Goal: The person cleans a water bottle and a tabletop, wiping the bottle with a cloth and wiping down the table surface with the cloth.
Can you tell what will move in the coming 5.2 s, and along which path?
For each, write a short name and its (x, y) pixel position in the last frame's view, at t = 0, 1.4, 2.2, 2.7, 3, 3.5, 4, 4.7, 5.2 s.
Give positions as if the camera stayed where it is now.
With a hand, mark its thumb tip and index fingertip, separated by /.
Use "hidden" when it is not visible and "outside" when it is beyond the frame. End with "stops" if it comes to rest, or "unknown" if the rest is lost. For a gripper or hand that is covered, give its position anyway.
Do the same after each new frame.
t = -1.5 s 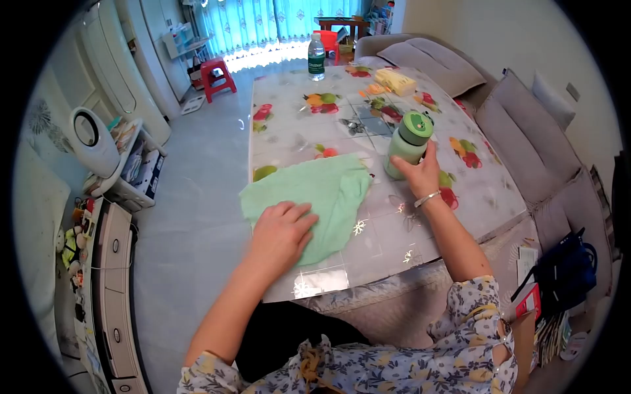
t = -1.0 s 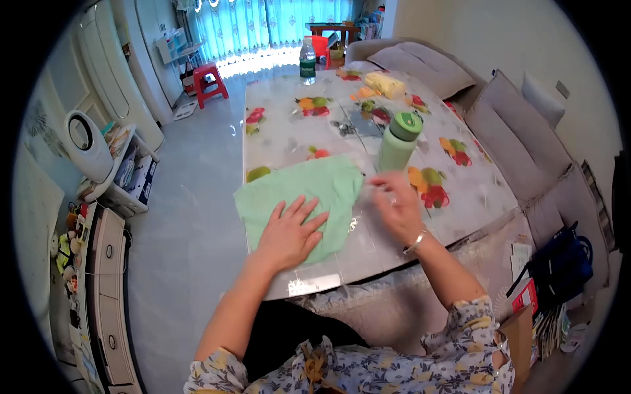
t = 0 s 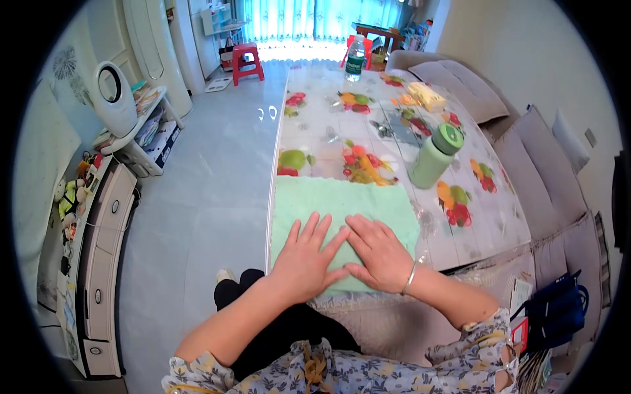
light green cloth: (343, 222) (337, 211) (339, 209) (337, 205) (335, 201) (332, 190) (329, 175) (325, 155) (322, 138)
left hand: (343, 267)/(345, 225) (343, 255)/(325, 205) (341, 252)/(323, 199) unknown
right hand: (347, 267)/(348, 229) (338, 247)/(334, 208) (336, 242)/(335, 203) (335, 234)/(333, 197) (333, 227)/(330, 191) (329, 209)/(328, 177) (325, 190)/(324, 162) (322, 163)/(320, 142) (319, 139)/(319, 124)

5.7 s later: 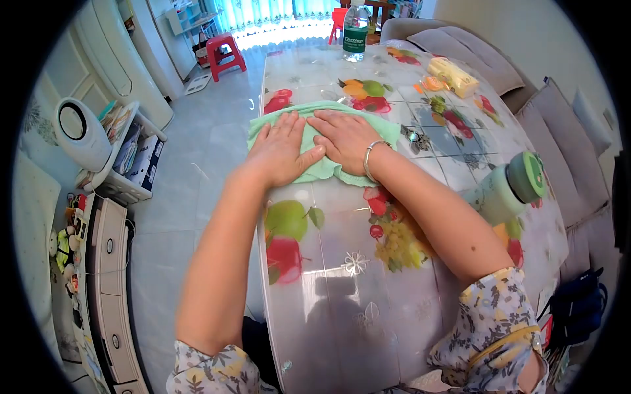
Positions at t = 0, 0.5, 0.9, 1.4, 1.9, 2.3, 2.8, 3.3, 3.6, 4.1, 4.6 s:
light green cloth: (321, 140) (337, 182) (367, 269) (411, 320) (492, 285) (526, 254) (536, 210) (531, 204) (516, 210) (512, 210) (518, 212)
green water bottle with cartoon lid: (506, 190) (506, 190) (506, 190) (506, 190) (506, 190) (506, 190) (506, 190) (504, 190) (503, 189) (501, 192) (490, 206)
left hand: (323, 152)/(299, 118) (336, 225)/(303, 174) (361, 328)/(324, 273) (402, 369)/(391, 327) (482, 331)/(485, 283) (502, 317)/(517, 277) (488, 241)/(464, 189) (490, 226)/(461, 168) (492, 226)/(475, 171) (491, 227)/(475, 181) (475, 245)/(459, 193)
right hand: (318, 140)/(313, 118) (327, 206)/(321, 173) (353, 310)/(346, 265) (407, 360)/(404, 321) (488, 317)/(495, 281) (533, 265)/(538, 239) (542, 213)/(545, 198) (528, 205)/(535, 190) (503, 215)/(507, 189) (482, 218)/(486, 189) (540, 193)/(525, 177)

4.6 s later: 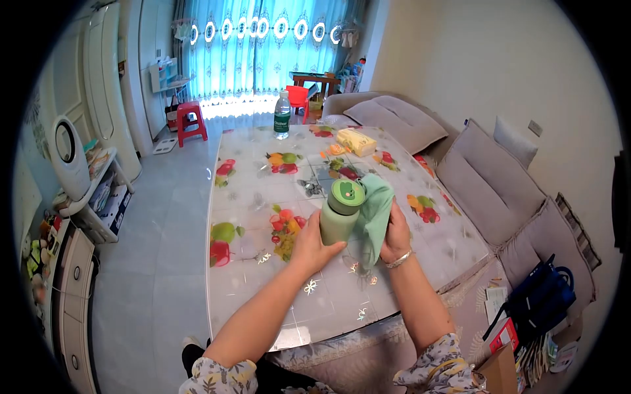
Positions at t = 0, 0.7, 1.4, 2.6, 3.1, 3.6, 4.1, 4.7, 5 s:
light green cloth: (374, 215) (345, 240) (347, 238) (343, 249) stops
green water bottle with cartoon lid: (341, 212) (337, 210) (335, 214) (332, 213) stops
left hand: (343, 243)/(323, 210) (341, 233)/(312, 187) (344, 220)/(325, 185) (342, 217)/(318, 187) (344, 213)/(324, 173) (334, 212)/(316, 173) (330, 214)/(311, 174) (322, 211)/(305, 172) (332, 213)/(305, 174)
right hand: (390, 198)/(373, 190) (356, 201)/(334, 202) (358, 205)/(339, 202) (330, 242)/(330, 198) (332, 244)/(326, 206) (331, 244)/(325, 203) stops

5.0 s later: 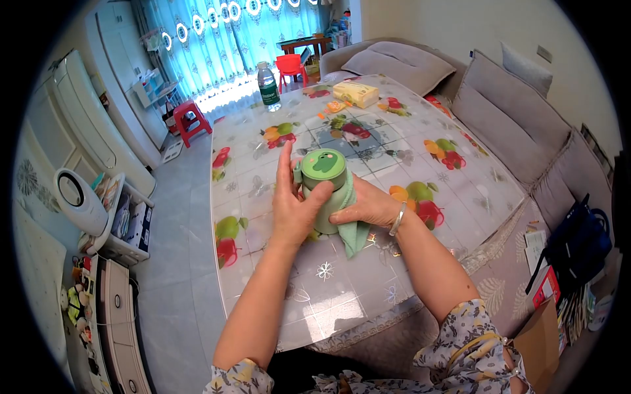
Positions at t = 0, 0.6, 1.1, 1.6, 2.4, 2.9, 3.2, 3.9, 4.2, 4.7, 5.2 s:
light green cloth: (351, 225) (349, 225) (349, 225) (349, 229) (345, 223) (338, 207) (320, 195) (312, 149) (388, 135) (492, 163) (490, 197)
green water bottle with cartoon lid: (324, 189) (323, 190) (322, 190) (322, 191) (313, 189) (258, 190) (233, 187) stops
left hand: (328, 184)/(289, 144) (330, 186)/(285, 146) (322, 188)/(284, 148) (313, 186)/(301, 153) (330, 199)/(291, 152) (274, 188)/(231, 158) (245, 183)/(202, 163) (299, 218)/(289, 185) (328, 240)/(334, 208) (335, 251)/(338, 224) (332, 250)/(334, 226)

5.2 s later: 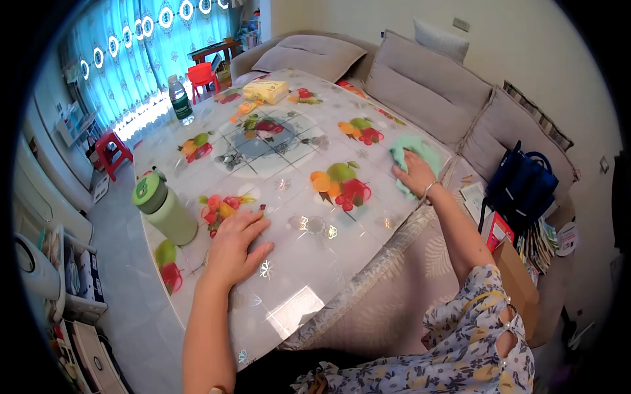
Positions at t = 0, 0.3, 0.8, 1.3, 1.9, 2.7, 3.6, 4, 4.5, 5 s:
light green cloth: (414, 162) (364, 193) (282, 232) (237, 282) (216, 311) (177, 293) (161, 272) (148, 225) (146, 177) (162, 152)
left hand: (269, 248)/(264, 223) (264, 246)/(262, 223) (263, 236)/(267, 211) (268, 302)/(253, 263) (223, 331)/(209, 302) (174, 296)/(165, 269) (159, 285)/(160, 253) (145, 241)/(151, 216) (145, 184)/(156, 167) (163, 156)/(175, 143)
right hand: (393, 170)/(399, 152) (343, 220)/(342, 188) (264, 278)/(253, 239) (264, 347)/(233, 312) (242, 340)/(214, 298) (185, 316)/(170, 276) (167, 305)/(161, 266) (143, 250)/(149, 224) (137, 187)/(149, 169) (155, 158)/(167, 143)

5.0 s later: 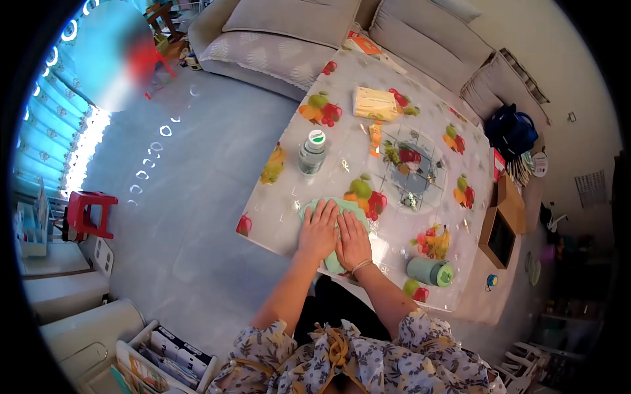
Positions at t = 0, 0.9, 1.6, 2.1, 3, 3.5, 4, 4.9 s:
light green cloth: (334, 227) (301, 217) (271, 175) (283, 157) (323, 112) stops
yellow tissue pack: (376, 103) (376, 103) (376, 103) (376, 103) (376, 103) (376, 103) (413, 114) (433, 183)
left hand: (337, 229)/(336, 207) (296, 233)/(293, 208) (261, 179)/(275, 160) (270, 153)/(290, 140) (322, 108)/(339, 110) (357, 97)/(371, 90) (409, 111)/(410, 106) (366, 130)/(389, 134)
right hand: (338, 238)/(340, 216) (302, 240)/(303, 214) (258, 184)/(273, 164) (267, 158)/(286, 146) (310, 110)/(331, 110) stops

